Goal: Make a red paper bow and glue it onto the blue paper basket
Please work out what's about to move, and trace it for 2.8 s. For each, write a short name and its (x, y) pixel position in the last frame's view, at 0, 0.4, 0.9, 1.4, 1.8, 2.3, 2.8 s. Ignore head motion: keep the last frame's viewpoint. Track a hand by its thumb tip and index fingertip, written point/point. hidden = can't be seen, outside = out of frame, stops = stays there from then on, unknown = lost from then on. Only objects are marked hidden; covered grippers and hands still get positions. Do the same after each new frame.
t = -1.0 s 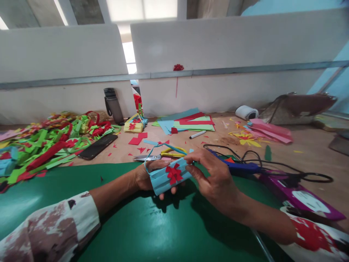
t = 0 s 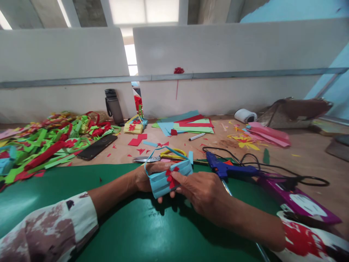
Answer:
right hand: (179, 187)/(172, 176) (179, 186)/(172, 176) (179, 187)/(172, 176) (182, 184)/(175, 174) (178, 187)/(172, 176) (184, 182)/(175, 169) (188, 171)/(183, 150)

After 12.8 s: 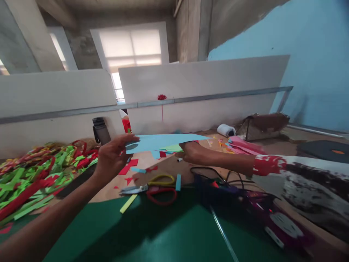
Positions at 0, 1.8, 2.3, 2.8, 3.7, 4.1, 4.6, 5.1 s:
large light blue paper sheet: (162, 142) (157, 148) (157, 146) (160, 146) (154, 153) (152, 149) (153, 151) (155, 152)
scissors with yellow and red handles: (152, 189) hidden (155, 172) (159, 165) hidden hidden (158, 166) (158, 166)
pale yellow paper strip: (129, 203) (129, 203) (129, 203) (129, 203) (129, 203) (129, 203) (126, 196) (123, 191)
left hand: (136, 151)/(135, 142) (132, 145)/(135, 141) (131, 143)/(134, 141) (135, 145)/(137, 142) (130, 149)/(133, 147) (128, 145)/(131, 144) stops

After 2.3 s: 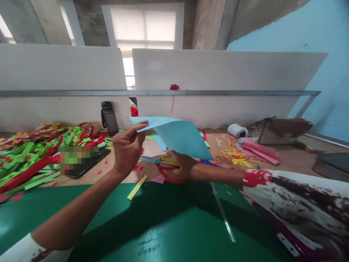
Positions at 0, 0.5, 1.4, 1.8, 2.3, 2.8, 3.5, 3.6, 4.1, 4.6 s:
large light blue paper sheet: (176, 135) (178, 136) (172, 142) (169, 139) (169, 140) (172, 142) (180, 201) (175, 203) (175, 202) (175, 209)
scissors with yellow and red handles: (162, 162) (167, 156) hidden hidden (166, 157) stops
pale yellow paper strip: (137, 187) (137, 187) (137, 187) (137, 187) (134, 182) (130, 177) stops
left hand: (147, 130)/(150, 127) (151, 132)/(153, 129) (147, 136)/(149, 134) (143, 131)/(145, 130) (143, 133)/(146, 131) (144, 133)/(145, 131) (141, 240)/(155, 245) (145, 255)/outside outside outside
right hand: (167, 169)/(165, 162) (172, 162)/(170, 156) (154, 175)/(153, 169) (144, 164)/(143, 160) unknown

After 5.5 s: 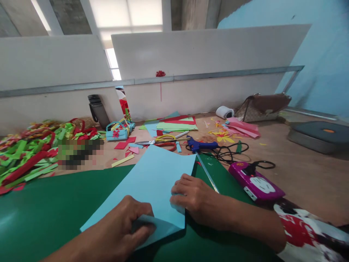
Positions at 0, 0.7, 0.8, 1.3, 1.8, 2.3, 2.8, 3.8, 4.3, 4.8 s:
large light blue paper sheet: (150, 188) (141, 182) (143, 186) (151, 185) (152, 185) (154, 186) (158, 192) (161, 190) (151, 173) (150, 178)
left hand: (153, 223)/(146, 235) (70, 188)/(93, 183) (96, 200)/(125, 185) (154, 223)/(166, 219) (155, 178)/(146, 185) (153, 179)/(143, 189) (155, 187)/(146, 202) (142, 176)/(148, 176) unknown
right hand: (179, 200)/(176, 206) (185, 197)/(192, 208) (185, 214)/(192, 228) (188, 238)/(174, 218) (187, 184)/(181, 165) (187, 182)/(182, 163) (188, 182)/(181, 170) (194, 203)/(179, 166) (196, 179)/(181, 161) (193, 192)/(175, 176)

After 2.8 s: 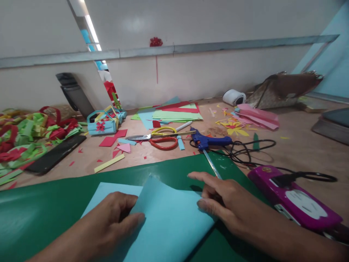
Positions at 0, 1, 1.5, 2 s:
large light blue paper sheet: (155, 218) (159, 215) (145, 190) (143, 201)
left hand: (150, 215)/(137, 236) (131, 194)/(141, 191) unknown
right hand: (197, 200)/(186, 178) (206, 229)/(184, 174) (210, 197)/(189, 174) (207, 218)/(180, 195)

